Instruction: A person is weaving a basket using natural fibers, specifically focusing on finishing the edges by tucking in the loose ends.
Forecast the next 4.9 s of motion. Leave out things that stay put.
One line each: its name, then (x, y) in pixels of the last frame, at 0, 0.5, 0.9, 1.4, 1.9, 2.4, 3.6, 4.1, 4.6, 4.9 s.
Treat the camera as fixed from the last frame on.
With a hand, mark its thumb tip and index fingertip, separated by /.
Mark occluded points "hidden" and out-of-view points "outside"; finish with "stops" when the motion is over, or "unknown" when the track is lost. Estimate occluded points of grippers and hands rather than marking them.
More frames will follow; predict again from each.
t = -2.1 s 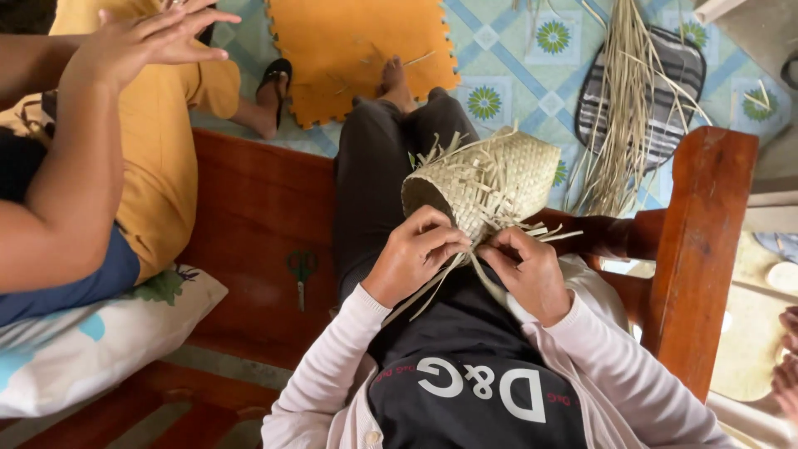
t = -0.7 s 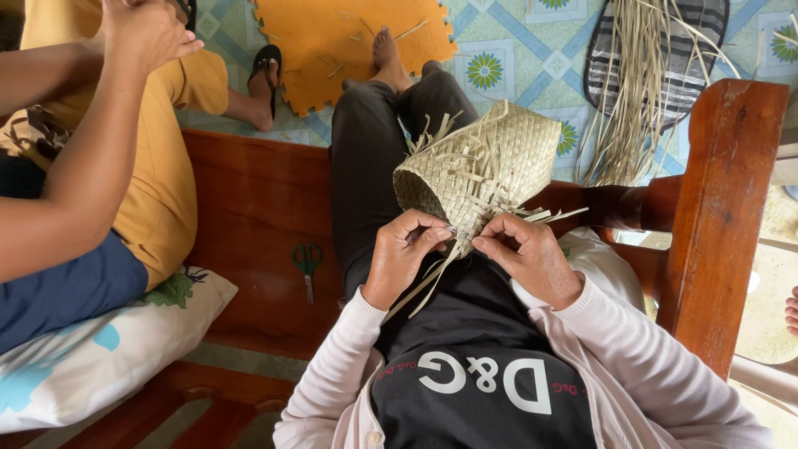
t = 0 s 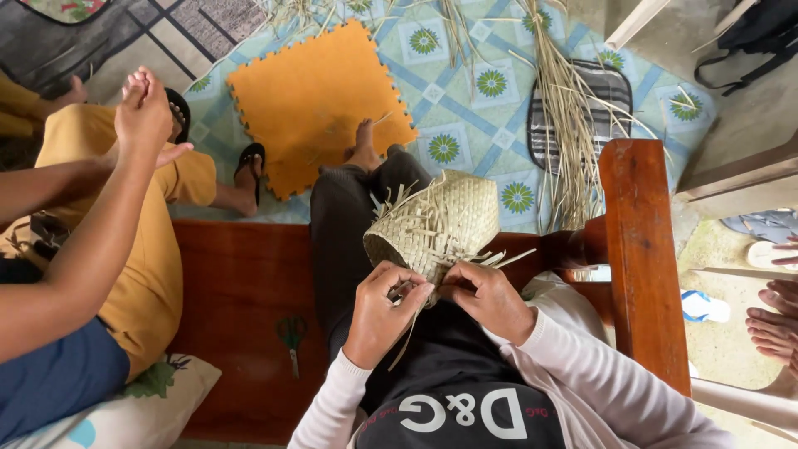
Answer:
woven straw basket: (434, 227) (436, 224) (436, 228) (430, 227) (430, 227) (426, 227) (418, 230) (420, 229) (426, 229) (428, 228)
left hand: (429, 285)/(423, 280) (415, 276)/(413, 270) (412, 273)/(412, 274) (416, 284)/(408, 261) (412, 296)/(408, 312) (424, 270)/(421, 270) (396, 272)/(393, 265) (395, 272)/(388, 261) (394, 268)/(402, 265) (393, 268)/(403, 263)
right hand: (445, 287)/(442, 284) (444, 285)/(443, 282) (446, 287)/(439, 281) (445, 288)/(440, 280) (444, 285)/(441, 279) (439, 286)/(434, 279) (517, 309)/(489, 301) (526, 310)/(500, 305) (531, 307)/(503, 305) (532, 306)/(506, 304)

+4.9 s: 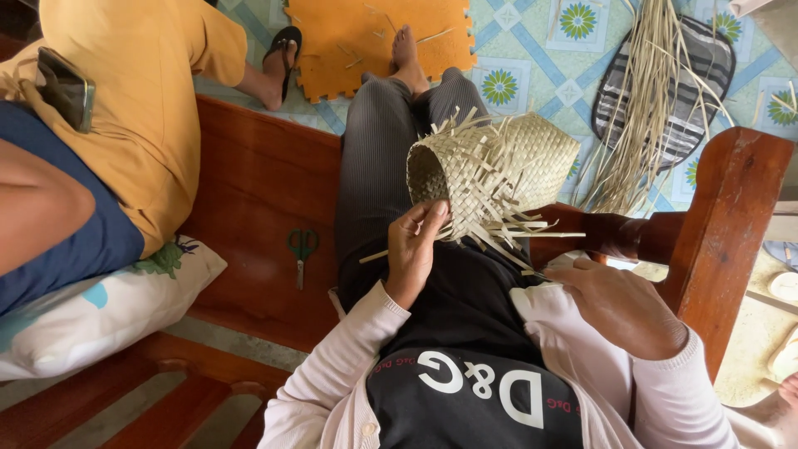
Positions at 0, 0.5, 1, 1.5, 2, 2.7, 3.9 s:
woven straw basket: (490, 173) (496, 167) (504, 166) (500, 166) (504, 175) (510, 177) (508, 181)
left hand: (443, 209)/(452, 205) (471, 231)/(451, 197) (471, 210)/(468, 220) (472, 225)/(464, 218) (460, 226)/(455, 218) (473, 234)/(481, 228) (457, 242)/(455, 244)
right hand: (576, 286)/(546, 275) (580, 317)/(551, 296) (516, 246)/(506, 239) (513, 244)/(505, 240) (506, 245)/(498, 240) (499, 243)/(497, 239) (494, 252)/(490, 246)

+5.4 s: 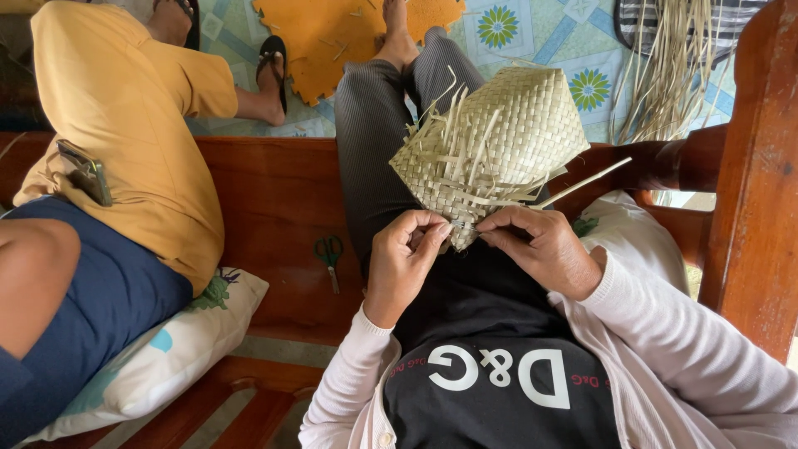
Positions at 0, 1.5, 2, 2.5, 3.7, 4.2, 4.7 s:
woven straw basket: (489, 150) (491, 149) (489, 150) (479, 146) stops
left hand: (445, 226)/(445, 225) (475, 234)/(460, 230) (451, 217)/(408, 189) (472, 239)/(453, 228) (446, 207)/(429, 233) (434, 204)/(440, 224) (414, 211)/(441, 218)
right hand: (481, 230)/(477, 223) (486, 229)/(479, 225) (484, 223)/(479, 214) (487, 221)/(472, 209) (591, 233)/(534, 210) (503, 225)/(487, 216) (495, 223)/(485, 217)

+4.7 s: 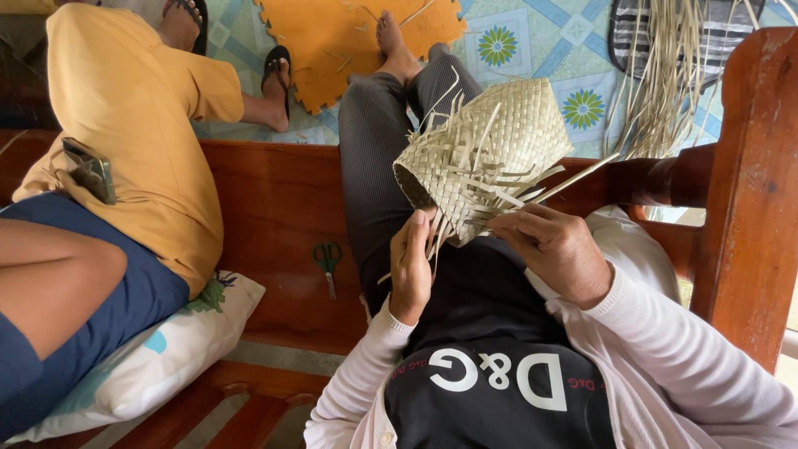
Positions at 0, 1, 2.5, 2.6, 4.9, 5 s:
left hand: (418, 215)/(444, 222) (460, 227)/(460, 234) (456, 236)/(456, 235) (458, 236)/(458, 236) unknown

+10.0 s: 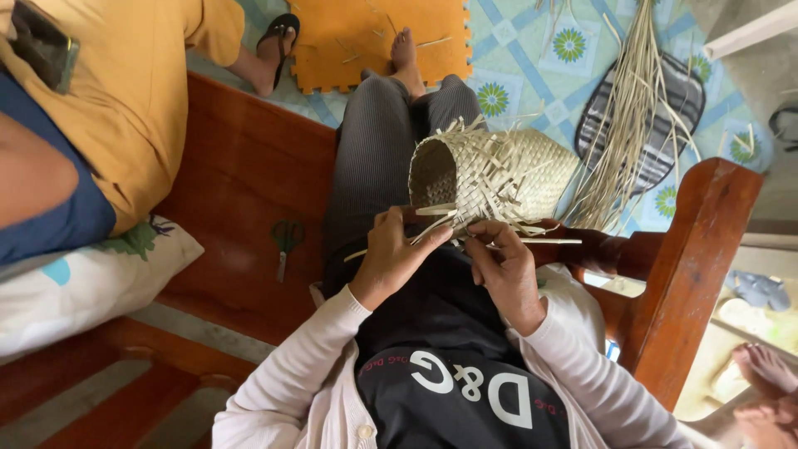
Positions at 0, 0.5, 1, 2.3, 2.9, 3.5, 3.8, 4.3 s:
woven straw basket: (491, 180) (485, 182) (485, 182) (481, 181) (471, 176) stops
left hand: (453, 229)/(419, 220) (463, 219)/(457, 219) (455, 218)/(454, 220) (456, 213)/(454, 223) (443, 205)/(441, 204) (430, 201)/(426, 186) (430, 202)/(425, 186) (425, 193)/(429, 196)
right hand: (473, 241)/(472, 232) (469, 240)/(469, 237) (469, 247)/(462, 238) (470, 250)/(458, 245) (470, 260)/(459, 256) (486, 291)/(482, 286) (488, 294)/(485, 293) (490, 302)/(488, 298)

